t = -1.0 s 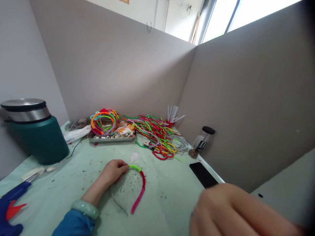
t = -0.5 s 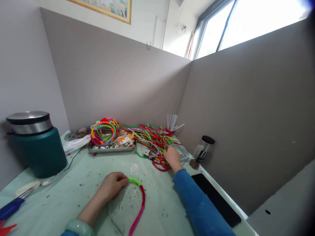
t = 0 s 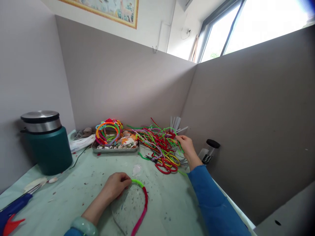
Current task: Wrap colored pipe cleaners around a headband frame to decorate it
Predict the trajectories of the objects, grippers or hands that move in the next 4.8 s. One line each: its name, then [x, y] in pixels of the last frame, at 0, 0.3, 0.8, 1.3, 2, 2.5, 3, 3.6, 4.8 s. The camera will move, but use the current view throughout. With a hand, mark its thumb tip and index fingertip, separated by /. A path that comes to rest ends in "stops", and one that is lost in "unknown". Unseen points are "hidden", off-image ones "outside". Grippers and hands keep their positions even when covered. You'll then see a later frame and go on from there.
green pipe cleaner: hidden hidden [153, 136] [151, 143] [145, 160] [140, 151] [140, 153] [135, 152] [136, 153]
left hand: [131, 181]/[130, 185] [131, 181]/[131, 185] [130, 180]/[131, 184] [132, 180]/[133, 183] [128, 170]/[131, 169] [127, 163]/[130, 166] [133, 173]/[132, 180] [130, 168]/[131, 174] [126, 177]/[128, 178]
right hand: [177, 135]/[176, 139] [168, 146]/[169, 144] [156, 137]/[155, 139] [154, 135]/[155, 137] [148, 153]/[148, 155] [143, 158]/[143, 160] [140, 165]/[139, 167] [135, 164]/[132, 169] [133, 170]/[136, 171]

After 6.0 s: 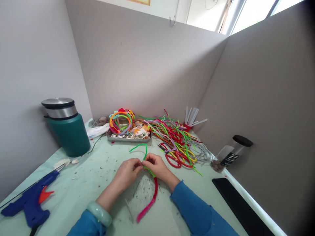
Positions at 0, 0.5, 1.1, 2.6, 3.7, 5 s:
headband partly wrapped in pink, red and lime pipe cleaners: [156, 180] [156, 180] [158, 181] [158, 172] [156, 185] [158, 185]
green pipe cleaner: [145, 146] [146, 146] [144, 147] [140, 187] [141, 195] [147, 193]
left hand: [142, 167]/[142, 170] [143, 166]/[142, 170] [145, 166]/[143, 171] [142, 159]/[142, 163] [140, 166]/[139, 173] [139, 169]/[137, 168]
right hand: [143, 162]/[145, 164] [144, 160]/[147, 163] [147, 158]/[148, 150] [150, 153]/[145, 159] [143, 166]/[141, 167] [144, 167]/[142, 167]

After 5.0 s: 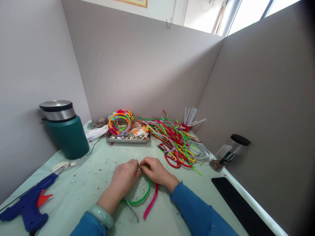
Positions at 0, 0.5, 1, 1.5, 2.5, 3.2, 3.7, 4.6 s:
headband partly wrapped in pink, red and lime pipe cleaners: [157, 186] [156, 185] [159, 181] [159, 184] [157, 185] [158, 182] [158, 183] [157, 180]
green pipe cleaner: [146, 194] [150, 195] [141, 186] [135, 149] stops
left hand: [139, 170]/[137, 169] [138, 171]/[141, 169] [142, 172]/[144, 170] [140, 164]/[139, 167] [139, 158]/[137, 160] [141, 161]/[139, 165] [141, 162]/[139, 166] [139, 163]/[144, 161]
right hand: [143, 168]/[141, 168] [143, 168]/[143, 170] [145, 167]/[144, 169] [144, 168]/[142, 168] [144, 166]/[142, 167] [143, 165]/[144, 166] [144, 167]/[143, 167] [144, 161]/[145, 163]

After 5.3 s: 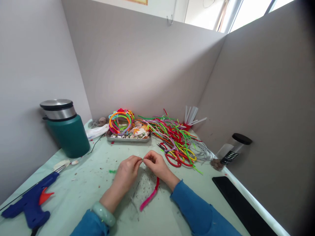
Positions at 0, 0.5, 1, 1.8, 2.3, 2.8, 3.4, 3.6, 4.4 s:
green pipe cleaner: [114, 172] [140, 187] [140, 183] [140, 179] [123, 153] [130, 157] [133, 154] [135, 154] [109, 181]
left hand: [140, 161]/[143, 162] [143, 160]/[144, 163] [143, 162]/[141, 158] [139, 163]/[141, 164] [140, 161]/[138, 166] [140, 161]/[136, 167] [139, 161]/[140, 158] [139, 162]/[143, 160] [139, 161]/[141, 163]
right hand: [144, 160]/[146, 160] [144, 160]/[145, 161] [144, 160]/[144, 161] [145, 161]/[144, 162] [143, 163]/[142, 164] [142, 164]/[142, 166] [144, 161]/[143, 161] stops

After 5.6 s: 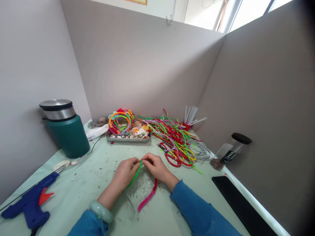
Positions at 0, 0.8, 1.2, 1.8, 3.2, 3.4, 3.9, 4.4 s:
green pipe cleaner: [135, 176] [128, 159] [131, 154] [115, 171] [135, 183] [136, 179] [133, 175] [136, 175]
left hand: [140, 163]/[142, 167] [139, 160]/[140, 169] [139, 160]/[140, 163] [138, 162]/[143, 158] [140, 168]/[141, 168] [140, 166]/[140, 167] [139, 161]/[140, 164] [137, 164]/[141, 164]

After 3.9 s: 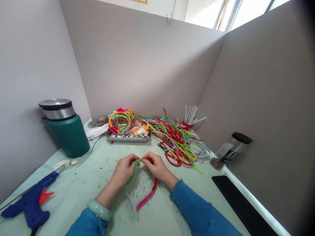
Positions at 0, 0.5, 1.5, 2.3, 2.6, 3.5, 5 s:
green pipe cleaner: [133, 174] [136, 174] [124, 153] [132, 146] [131, 148] [133, 180] [128, 174]

